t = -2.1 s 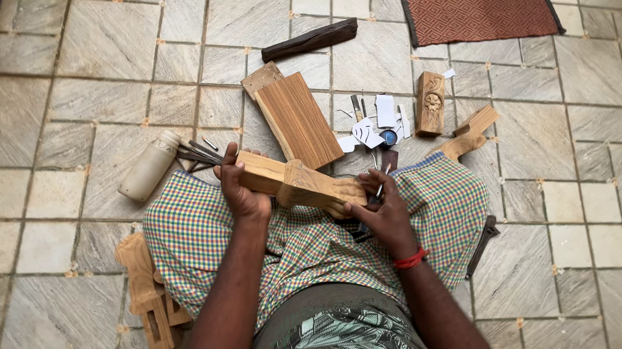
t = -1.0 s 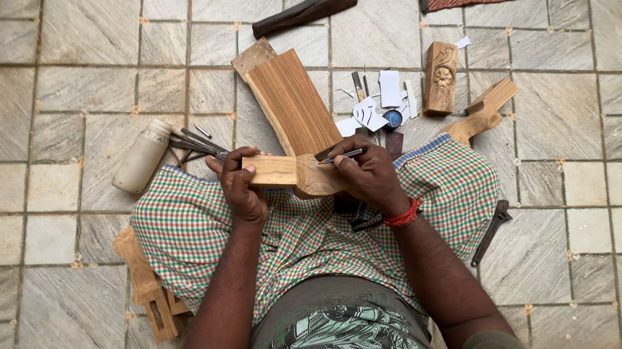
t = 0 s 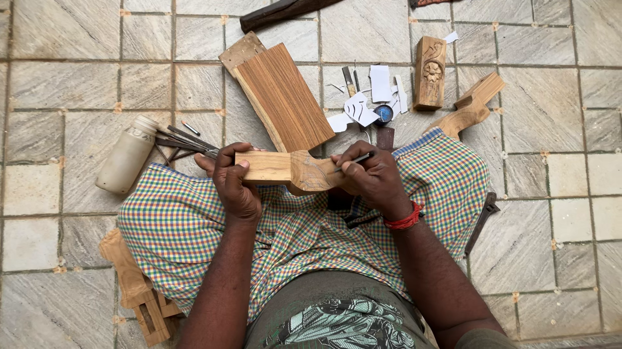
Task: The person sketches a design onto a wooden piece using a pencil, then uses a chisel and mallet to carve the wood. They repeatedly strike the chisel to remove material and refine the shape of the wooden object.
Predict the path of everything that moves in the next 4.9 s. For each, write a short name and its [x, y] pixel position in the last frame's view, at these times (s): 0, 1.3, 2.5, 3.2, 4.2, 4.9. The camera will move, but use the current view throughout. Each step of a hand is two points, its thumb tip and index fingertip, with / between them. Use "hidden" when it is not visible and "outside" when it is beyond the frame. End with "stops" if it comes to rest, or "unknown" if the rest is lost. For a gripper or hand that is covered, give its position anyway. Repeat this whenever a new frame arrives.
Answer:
carved wooden paw-foot leg: [301, 172] [300, 171] [298, 173] [299, 174] [296, 190] [311, 196]
pencil: [354, 161] [325, 160] [335, 162] [336, 165] [372, 163] [339, 192]
left hand: [245, 166]/[247, 146] [244, 163]/[246, 144] [244, 164]/[246, 145] [245, 165]/[247, 147] [238, 181]/[245, 175] [285, 216]/[276, 211]
right hand: [346, 162]/[341, 170] [317, 161]/[317, 161] [327, 165]/[327, 169] [328, 167]/[325, 171] [367, 168]/[362, 157] [328, 193]/[330, 187]

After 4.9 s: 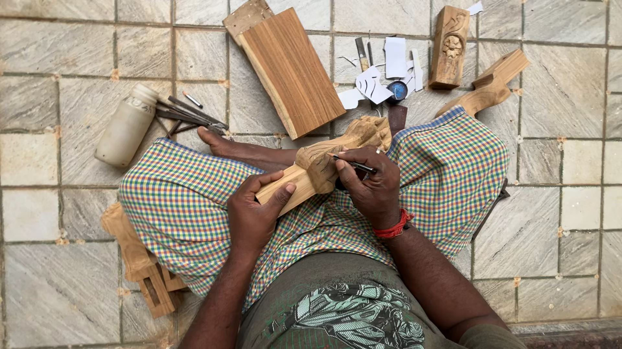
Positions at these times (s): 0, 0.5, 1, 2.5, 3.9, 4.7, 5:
pencil: [354, 164] [346, 178] [351, 170] [353, 180] [374, 160] [370, 170] [366, 187]
right hand: [341, 164]/[344, 157] [332, 174]/[336, 169] [337, 168]/[344, 163] [345, 176]/[346, 173] [365, 158]/[361, 154] [359, 167]/[358, 166] [353, 182]/[349, 179]

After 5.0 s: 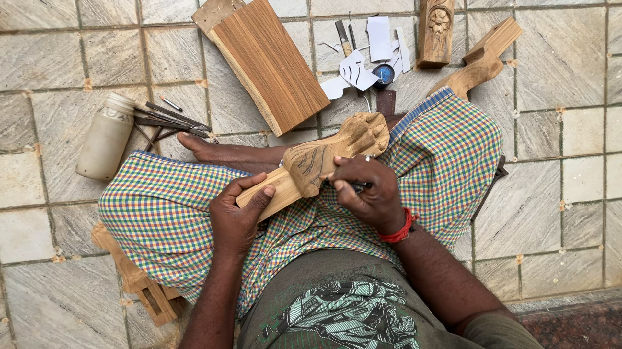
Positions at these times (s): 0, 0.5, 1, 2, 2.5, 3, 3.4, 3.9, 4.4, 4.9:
carved wooden paw-foot leg: [313, 163] [303, 151] [311, 146] [76, 134] outside [66, 177] [317, 140] [507, 31] [593, 99] [575, 32]
pencil: [352, 183] [427, 121] [396, 116] hidden hidden [296, 43] [437, 79] hidden hidden hidden
thick reddish-brown wooden block: [269, 66] [269, 66] [269, 66] [269, 66] [269, 66] [269, 66] [269, 66] [249, 55] [242, 48] outside
left hand: [271, 191]/[264, 182] [259, 186]/[248, 174] [280, 210]/[255, 153] [111, 214]/[20, 198] [51, 210]/outside [88, 245]/outside [254, 174]/[255, 95] [209, 49]/[283, 15] [227, 75]/[290, 36] [55, 29]/outside
right hand: [338, 179]/[334, 177] [410, 119]/[416, 91] [378, 128]/[388, 83] [238, 95]/[286, 23] [241, 94]/[290, 33] [249, 127]/[263, 41] [374, 159]/[394, 85] [498, 100]/[578, 72] [562, 153]/[563, 137] [584, 83]/[580, 60]

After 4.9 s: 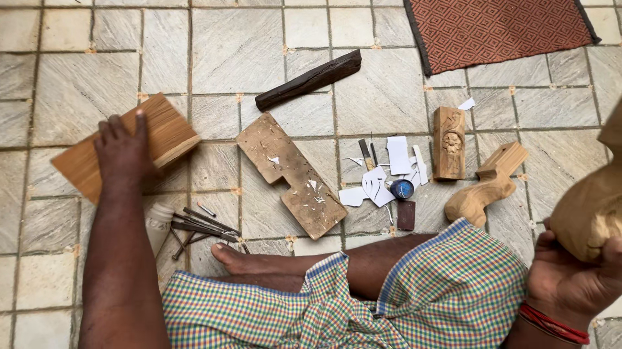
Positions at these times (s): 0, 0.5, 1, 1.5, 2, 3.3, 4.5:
carved wooden paw-foot leg: [593, 194] [552, 132] [567, 160] outside outside [300, 238] [255, 231]
pencil: hidden hidden hidden hidden hidden [396, 207] [323, 128]
thick reddish-brown wooden block: [126, 148] [140, 174] stops
notched wooden plank: [292, 174] [292, 174] [278, 189] [190, 193] [293, 221] [336, 252] [303, 144]
left hand: [158, 174]/[139, 106] [205, 168]/[222, 142] [287, 226]/[320, 169] [234, 211]/[209, 149] [312, 256]/[305, 197] [303, 257]/[288, 229] [266, 246]/[232, 230]
right hand: [617, 246]/[607, 214] [552, 215]/[543, 192] [569, 262]/[563, 225] outside outside [357, 250]/[369, 202] [300, 178]/[319, 129]

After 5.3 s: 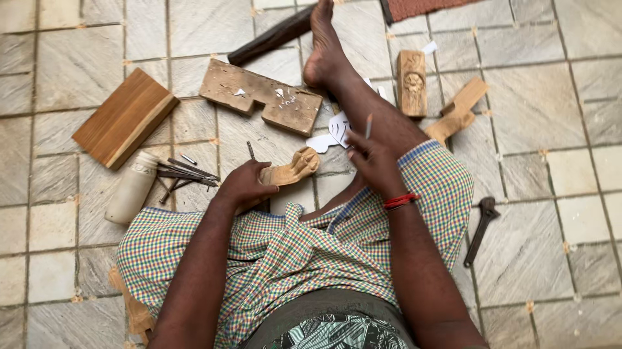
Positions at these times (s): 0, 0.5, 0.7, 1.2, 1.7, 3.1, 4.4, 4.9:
carved wooden paw-foot leg: [282, 173] [271, 175] [279, 165] [275, 161] [272, 150] [289, 130] [290, 145] [297, 187]
pencil: [368, 128] [339, 135] [328, 122] [306, 94] [297, 89] [266, 184] [243, 154] [243, 154]
notched wooden plank: [260, 96] [260, 96] [260, 96] [250, 95] [248, 84] [252, 81] stops
left hand: [277, 193]/[267, 162] [270, 180]/[284, 165] [282, 173]/[294, 158] [280, 162]/[290, 155] [272, 160]/[287, 147] [269, 175]/[274, 177] [298, 150]/[301, 142] [299, 195]/[287, 186]
right hand: [348, 155]/[346, 134] [332, 159]/[326, 140] [315, 159]/[311, 130] [310, 138]/[307, 94] [304, 119]/[297, 88] [283, 214]/[279, 221] [334, 249]/[325, 233] [347, 237]/[340, 217]

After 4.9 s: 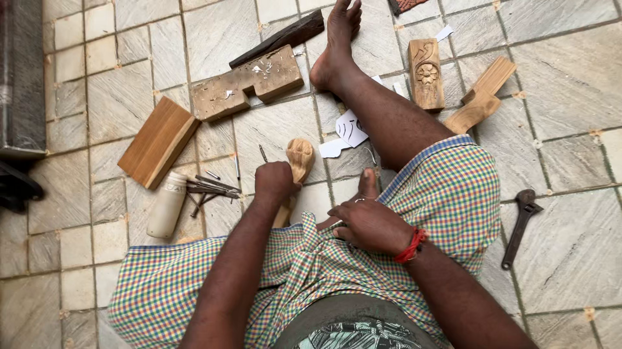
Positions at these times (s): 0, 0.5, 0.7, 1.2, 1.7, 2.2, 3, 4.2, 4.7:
carved wooden paw-foot leg: [293, 179] [287, 175] [275, 160] stops
flat dark metal chisel: hidden hidden hidden hidden [476, 203] hidden hidden [249, 165] [278, 178]
left hand: [298, 187]/[285, 178] [307, 200]/[280, 194] [316, 229]/[302, 218] [317, 273]/[323, 272] [316, 260]/[323, 253] [311, 254]/[316, 248] [323, 215]/[329, 191] [254, 160]/[256, 155] [270, 159]/[274, 158]
right hand: [337, 232]/[331, 211] [338, 211]/[335, 198] [336, 205]/[333, 192] [342, 126]/[342, 111] unknown

